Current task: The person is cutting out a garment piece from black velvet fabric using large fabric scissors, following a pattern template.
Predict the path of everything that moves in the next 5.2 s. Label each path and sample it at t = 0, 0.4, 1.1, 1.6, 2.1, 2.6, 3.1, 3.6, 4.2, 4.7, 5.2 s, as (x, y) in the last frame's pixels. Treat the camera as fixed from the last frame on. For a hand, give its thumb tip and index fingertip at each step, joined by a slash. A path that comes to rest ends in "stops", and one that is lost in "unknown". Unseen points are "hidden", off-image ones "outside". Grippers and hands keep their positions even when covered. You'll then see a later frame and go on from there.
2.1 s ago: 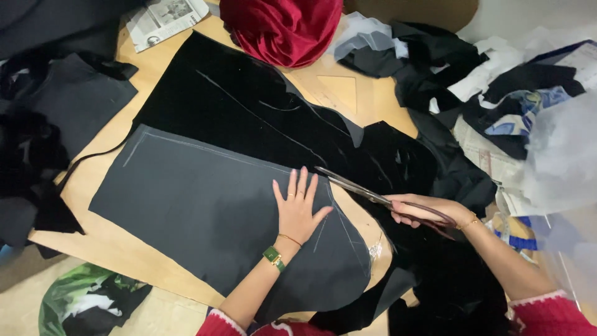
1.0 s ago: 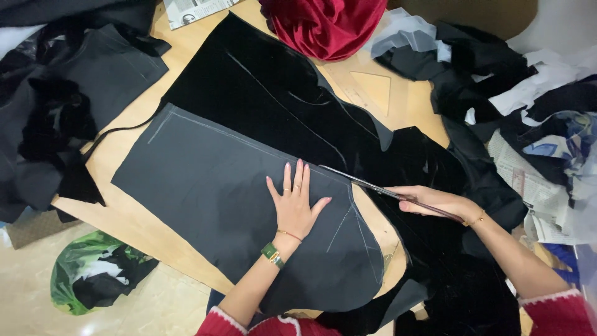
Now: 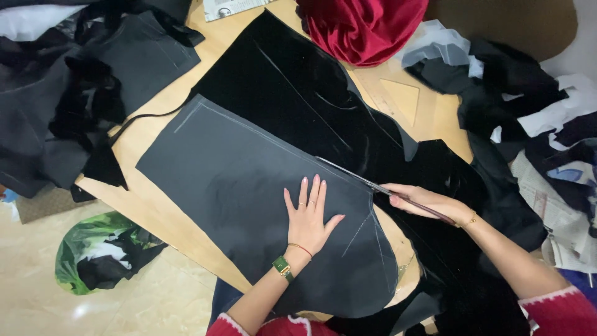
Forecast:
large fabric scissors: (378, 188) (362, 178) (341, 169) (333, 163) (308, 154) (297, 147) (290, 143) (263, 134) (244, 127) (242, 127) (230, 124)
left hand: (344, 215)/(325, 182) (343, 215)/(324, 181) (341, 214)/(323, 180) (322, 196)/(303, 167) (260, 143)/(247, 117) (230, 128)/(210, 106) (223, 125)/(209, 103) (220, 124)/(199, 102) (219, 124)/(197, 103) stops
right hand: (384, 197)/(374, 190) (370, 188)/(363, 181) (343, 172)/(339, 181) (336, 166)/(330, 165) (306, 153)/(306, 165) (296, 150)/(299, 157) (291, 143)/(293, 147) (261, 135)/(268, 142) (243, 131)/(255, 136) (239, 132)/(253, 136) (229, 125)/(242, 135)

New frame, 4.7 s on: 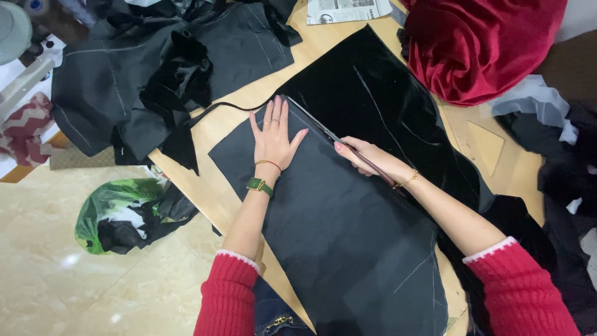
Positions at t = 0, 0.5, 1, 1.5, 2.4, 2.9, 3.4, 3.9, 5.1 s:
large fabric scissors: (334, 138) (325, 132) (338, 137) (475, 284) outside outside outside outside outside
left hand: (307, 129)/(288, 102) (307, 129)/(286, 103) (308, 130)/(288, 103) (308, 130)/(294, 103) (309, 132)/(284, 102) outside/(453, 332) outside (416, 333)/(418, 333) outside/(419, 333)
right hand: (333, 143)/(336, 148) (327, 135)/(327, 145) (338, 144)/(338, 145) (448, 294)/(472, 284) outside outside outside outside outside

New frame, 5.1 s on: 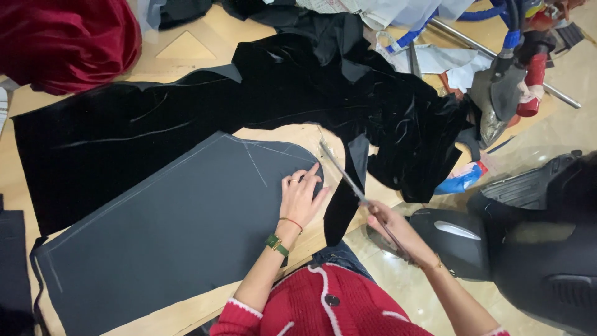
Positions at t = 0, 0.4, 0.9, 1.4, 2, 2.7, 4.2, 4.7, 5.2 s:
large fabric scissors: (362, 198) (355, 132) stops
gray chalk-marked sleeve fabric piece: (189, 229) (189, 229) (189, 229) (189, 229) (189, 229) (189, 229) (191, 247) stops
small white tailor's chalk: hidden hidden hidden hidden (315, 147) hidden (260, 177) (263, 174) (302, 183)
left hand: (325, 187)/(318, 182) (333, 192)/(328, 168) (335, 193)/(331, 166) (339, 202)/(338, 171) (275, 173)/(261, 150) (255, 172)/(240, 150) (243, 201)/(248, 188) (245, 199)/(251, 189) (244, 194)/(251, 184)
right hand: (366, 213)/(360, 204) (360, 157)/(364, 128) (464, 81)/(461, 79) (461, 80)/(461, 75) (316, 147)/(314, 143) (276, 147)/(281, 151) (267, 180)/(259, 179) (266, 175)/(271, 179) (303, 186)/(300, 184)

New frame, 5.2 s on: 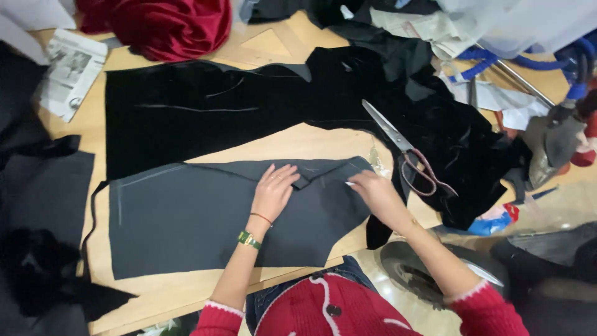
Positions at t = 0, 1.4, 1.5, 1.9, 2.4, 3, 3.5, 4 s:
large fabric scissors: (404, 145) (404, 145) (404, 145) (404, 145) (404, 145) (404, 145) (406, 141) (400, 216)
gray chalk-marked sleeve fabric piece: (238, 217) (250, 197) (250, 197) (250, 197) (249, 198) (252, 195) (243, 200) (231, 204)
small white tailor's chalk: (350, 183) (374, 175) (374, 176) (373, 175) (380, 174) (380, 182) stops
left hand: (291, 182)/(300, 174) (370, 186)/(368, 177) (370, 186)/(369, 176) (374, 183)/(370, 176) (370, 177)/(367, 180) (369, 188)/(370, 175) (368, 213)/(370, 188) (360, 200)/(360, 198)
right hand: (352, 185)/(349, 183) (378, 177)/(376, 171) (379, 178)/(377, 171) (378, 178)/(377, 172) (386, 176)/(384, 172) (401, 169)/(400, 163) (425, 174)/(434, 151) (409, 244)/(390, 224)

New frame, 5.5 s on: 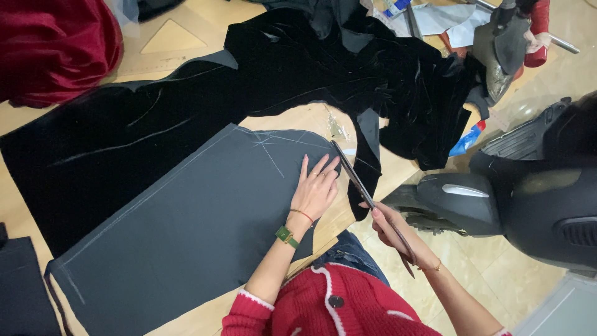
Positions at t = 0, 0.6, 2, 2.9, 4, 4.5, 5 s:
large fabric scissors: (367, 197) (372, 193) (377, 108) stops
gray chalk-marked sleeve fabric piece: (199, 227) (199, 227) (199, 227) (212, 229) stops
small white tailor's chalk: (350, 152) (350, 152) (350, 152) (349, 153) (337, 155) (334, 157) (342, 149)
left hand: (334, 181)/(334, 178) (334, 181)/(334, 179) (345, 170)/(339, 166) (333, 159)/(332, 164) (333, 170)/(330, 163) (348, 176)/(333, 161) (346, 175)/(331, 160)
right hand: (375, 208)/(360, 210) (380, 203)/(366, 205) (385, 132)/(387, 103) (355, 157)/(354, 150) (342, 155)/(341, 158) (343, 156)/(343, 160) (348, 149)/(354, 154)

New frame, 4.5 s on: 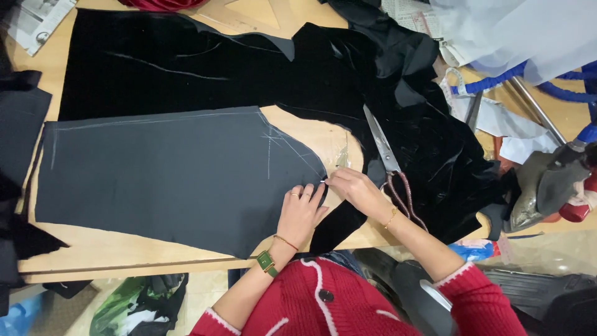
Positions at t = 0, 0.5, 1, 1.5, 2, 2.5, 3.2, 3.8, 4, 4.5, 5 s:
small white tailor's chalk: (324, 181) (334, 179) (324, 181) (336, 182) (335, 183) (327, 182) (323, 180) (351, 183) (426, 152) (508, 144) hidden
left hand: (327, 207)/(323, 185) (326, 204)/(322, 183) (325, 204)/(321, 183) (331, 211)/(334, 192) (335, 213)/(333, 194) (331, 205)/(325, 187) (330, 204)/(323, 185) (330, 204)/(323, 184) (334, 209)/(330, 181) (348, 225)/(354, 197) (227, 204)/(204, 181)
right hand: (331, 185)/(330, 188) (338, 181)/(341, 189) (329, 185)/(333, 190) (342, 186)/(339, 187) (340, 185)/(336, 186) (334, 185)/(331, 185) (330, 181)/(326, 181) (357, 183)/(353, 184) (429, 159)/(430, 156) (516, 142)/(519, 147) (301, 198)/(298, 178)

